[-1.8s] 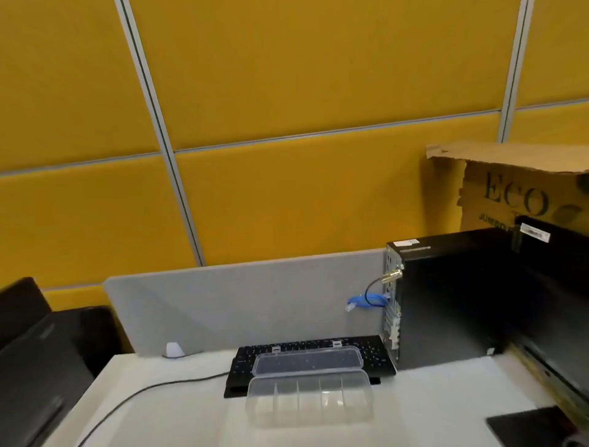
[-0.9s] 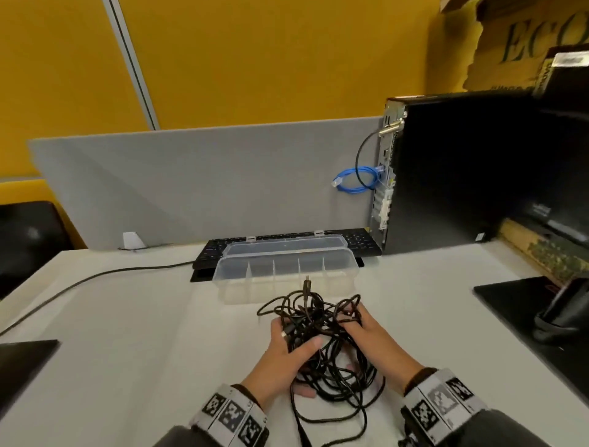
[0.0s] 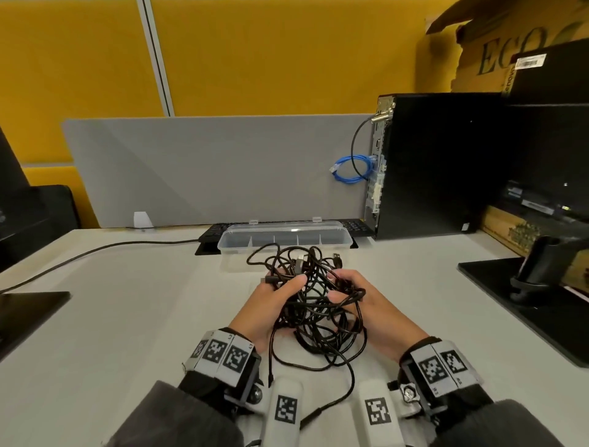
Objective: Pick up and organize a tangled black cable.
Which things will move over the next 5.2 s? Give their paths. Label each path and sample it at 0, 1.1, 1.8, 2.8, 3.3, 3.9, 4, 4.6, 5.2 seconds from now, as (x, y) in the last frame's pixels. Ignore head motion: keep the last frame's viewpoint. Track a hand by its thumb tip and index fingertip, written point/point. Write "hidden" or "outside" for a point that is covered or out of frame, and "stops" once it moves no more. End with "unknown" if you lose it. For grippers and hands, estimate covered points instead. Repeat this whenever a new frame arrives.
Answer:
tangled black cable bundle: (315, 301) (310, 268) (324, 272) (308, 272) (306, 276) (294, 271) (294, 271) (302, 272) (301, 273)
left hand: (306, 273)/(313, 274) (276, 244)/(299, 255) (276, 258)/(293, 258) (302, 280)/(271, 251) (292, 279)/(272, 254) (256, 255)/(251, 236) (254, 253)/(253, 237) (261, 255)/(267, 252) (262, 257)/(270, 253)
right hand: (325, 293)/(323, 274) (333, 306)/(317, 263) (354, 259)/(349, 246) (379, 248)/(362, 231) (336, 269)/(334, 261) (384, 239)/(372, 255) (378, 240)/(367, 249) (340, 238)/(335, 235) (357, 234)/(348, 242)

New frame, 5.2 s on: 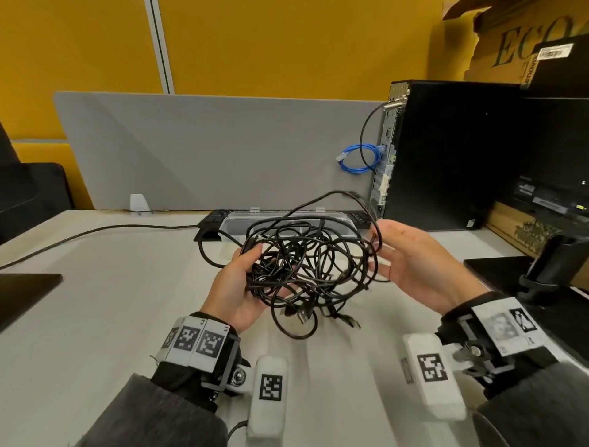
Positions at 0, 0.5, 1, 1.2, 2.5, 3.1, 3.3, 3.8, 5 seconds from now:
tangled black cable bundle: (308, 264) (305, 263) (289, 217) (302, 219) (306, 289) (307, 286) (303, 293) (309, 284) (310, 288)
left hand: (267, 245)/(274, 242) (260, 246)/(270, 243) (269, 236)/(292, 234) (299, 261)/(303, 242) (302, 272)/(296, 236) (297, 273)/(286, 245) (300, 282)/(285, 253) (283, 274)/(281, 258) (274, 286)/(284, 269)
right hand: (369, 225)/(360, 233) (359, 240)/(353, 240) (306, 264)/(306, 257) (312, 251)/(310, 257) (334, 233)/(327, 236) (340, 244)/(321, 230) (324, 243)/(317, 244) (348, 231)/(344, 242) (343, 248)/(335, 262)

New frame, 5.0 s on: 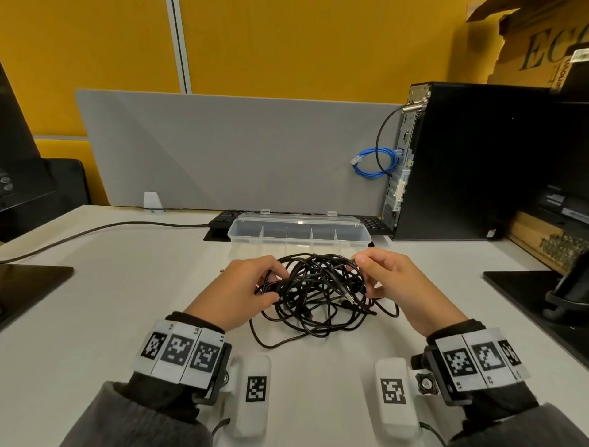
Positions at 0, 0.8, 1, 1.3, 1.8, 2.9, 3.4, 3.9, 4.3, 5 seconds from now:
tangled black cable bundle: (319, 294) (322, 288) (322, 291) (318, 293) (312, 292) (304, 271) (291, 265) (305, 268) (300, 247) (303, 241)
left hand: (282, 290)/(293, 273) (273, 270)/(268, 240) (269, 272)/(289, 259) (302, 285)/(296, 266) (287, 253)/(278, 276) (265, 230)/(271, 250) (270, 229)/(258, 261) (320, 299)/(304, 236) (306, 277)/(286, 233) (301, 274)/(287, 234)
right hand: (356, 254)/(347, 268) (368, 255)/(355, 267) (367, 252)/(356, 265) (371, 242)/(360, 251) (396, 229)/(386, 238) (385, 253)/(376, 253) (332, 276)/(332, 296) (341, 247)/(330, 242) (349, 241)/(358, 236) (322, 249)/(325, 247)

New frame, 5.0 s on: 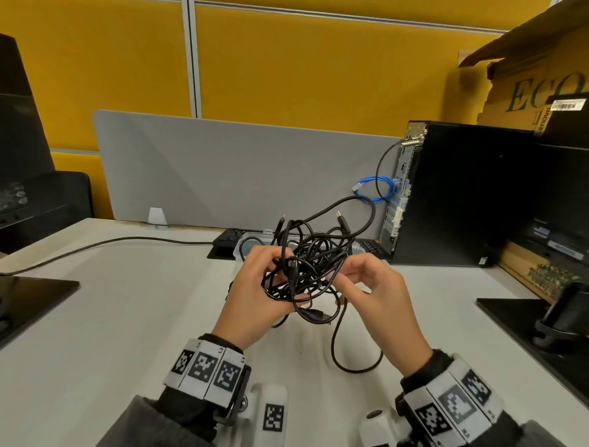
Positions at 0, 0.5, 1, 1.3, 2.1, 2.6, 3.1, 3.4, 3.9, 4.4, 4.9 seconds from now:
tangled black cable bundle: (311, 265) (317, 266) (314, 272) (318, 294) (325, 308) (323, 307) (322, 315) (322, 315) (322, 320) (322, 308) (319, 306)
left hand: (308, 297)/(297, 259) (291, 271)/(281, 246) (296, 279)/(286, 245) (269, 254)/(271, 233) (295, 278)/(303, 292) (289, 268)/(298, 280) (292, 271)/(301, 286) (289, 269)/(299, 277) (310, 289)/(304, 285) (302, 278)/(306, 272) (292, 275)/(297, 270)
right hand: (329, 274)/(332, 272) (352, 262)/(339, 256) (328, 269)/(325, 254) (344, 263)/(349, 286) (343, 267)/(334, 277) (349, 272)/(337, 270) (340, 285)/(329, 287) (335, 295)/(322, 288) (329, 293)/(317, 296) (327, 290)/(315, 282) (323, 292)/(311, 278)

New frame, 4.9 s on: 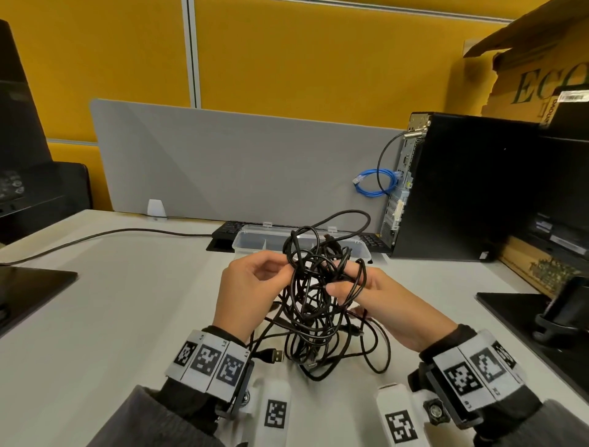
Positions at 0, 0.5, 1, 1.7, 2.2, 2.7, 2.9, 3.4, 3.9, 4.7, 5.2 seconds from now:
tangled black cable bundle: (318, 299) (334, 291) (340, 288) (329, 325) (302, 306) (280, 272) (286, 267) (283, 249) (314, 274) (306, 278) (297, 274)
left hand: (291, 267)/(296, 262) (276, 257)/(275, 269) (284, 262)/(303, 247) (335, 316)/(322, 250) (294, 272)/(290, 256) (276, 263)/(265, 238) (284, 265)/(278, 243) (277, 265)/(277, 231) (281, 245)/(239, 212) (293, 251)/(299, 243) (291, 256)/(293, 237)
right hand: (322, 284)/(311, 270) (367, 261)/(361, 268) (397, 267)/(395, 273) (319, 223)/(308, 244) (413, 183)/(407, 195) (388, 249)/(395, 266) (331, 258)/(324, 255) (305, 242)/(302, 253) (361, 245)/(358, 249) (333, 259)/(336, 265) (315, 267)/(318, 278)

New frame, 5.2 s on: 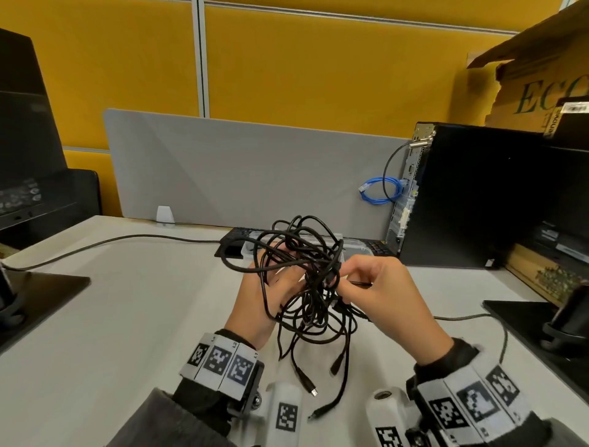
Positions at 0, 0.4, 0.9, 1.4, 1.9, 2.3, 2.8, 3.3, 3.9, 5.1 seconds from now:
tangled black cable bundle: (308, 281) (307, 281) (310, 280) (329, 299) (334, 301) (329, 308) (315, 304) (328, 330) (326, 339) (313, 343)
left hand: (302, 264)/(303, 245) (306, 274)/(310, 245) (309, 277)/(298, 237) (292, 271)/(298, 262) (323, 295)/(303, 257) (320, 297)/(312, 260) (304, 283)/(292, 261) (298, 290)/(302, 259) (308, 299)/(294, 265) (325, 289)/(313, 313)
right hand: (326, 275)/(329, 285) (323, 280)/(333, 288) (340, 261)/(340, 268) (352, 268)/(342, 270) (353, 275)/(337, 273) (344, 278)/(333, 282) (378, 271)/(374, 272) (319, 273)/(308, 266) (307, 307)/(306, 312) (340, 304)/(332, 287)

